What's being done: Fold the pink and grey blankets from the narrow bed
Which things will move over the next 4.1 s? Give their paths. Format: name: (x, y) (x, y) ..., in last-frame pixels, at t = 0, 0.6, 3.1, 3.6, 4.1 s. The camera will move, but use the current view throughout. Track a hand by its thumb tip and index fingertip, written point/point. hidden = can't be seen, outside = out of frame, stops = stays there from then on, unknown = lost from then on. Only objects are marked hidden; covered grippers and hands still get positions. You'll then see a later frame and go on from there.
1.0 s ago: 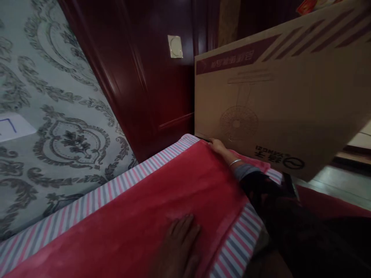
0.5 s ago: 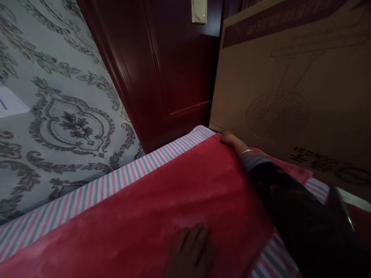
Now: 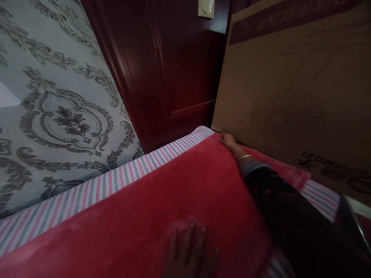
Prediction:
pink fleece blanket: (145, 232) (144, 225) outside outside outside
right hand: (218, 139)/(218, 137) (238, 155)/(234, 149) (254, 223)/(249, 202) unknown

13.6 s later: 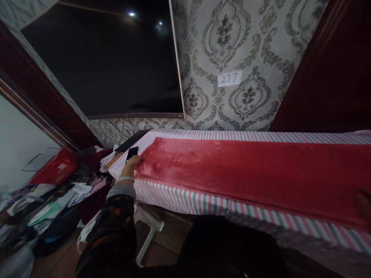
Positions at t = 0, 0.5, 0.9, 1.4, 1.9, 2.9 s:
pink fleece blanket: (235, 168) (235, 169) (232, 169) (229, 167) (228, 164) (224, 170)
left hand: (147, 159)/(143, 158) (144, 164)/(142, 166) (148, 162)/(144, 159) (170, 170)/(170, 163) (201, 176)/(200, 165) (170, 152)/(168, 147)

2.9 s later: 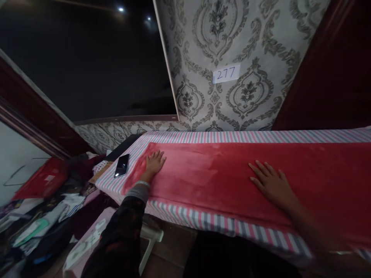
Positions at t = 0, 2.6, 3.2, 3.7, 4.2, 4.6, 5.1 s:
pink fleece blanket: (226, 178) (219, 158) (227, 166) (232, 168) (238, 163) (241, 165) (244, 162)
right hand: (251, 176)/(248, 164) outside outside outside outside outside outside

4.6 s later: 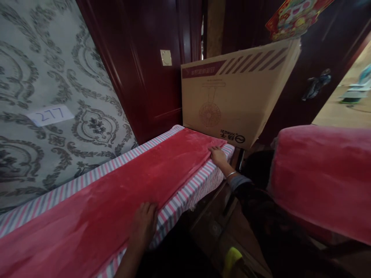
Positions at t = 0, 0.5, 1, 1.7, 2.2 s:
pink fleece blanket: (113, 205) (114, 200) (111, 208) (110, 212) (107, 219)
left hand: (154, 209)/(158, 205) (154, 210)/(159, 207) (153, 213)/(161, 204) (143, 224)/(145, 216) (115, 257)/(119, 252)
right hand: (212, 153)/(207, 149) (217, 150)/(213, 149) (219, 147)/(218, 148) (199, 160)/(200, 154) (199, 160)/(201, 155)

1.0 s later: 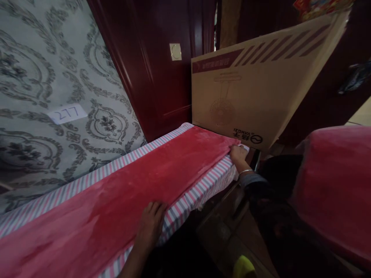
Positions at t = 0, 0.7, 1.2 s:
pink fleece blanket: (121, 202) (119, 206) (117, 213)
left hand: (160, 211)/(168, 203) (150, 222)/(153, 214) (123, 251)/(127, 247)
right hand: (232, 147)/(231, 147) (209, 160)/(210, 153) (209, 160)/(211, 154)

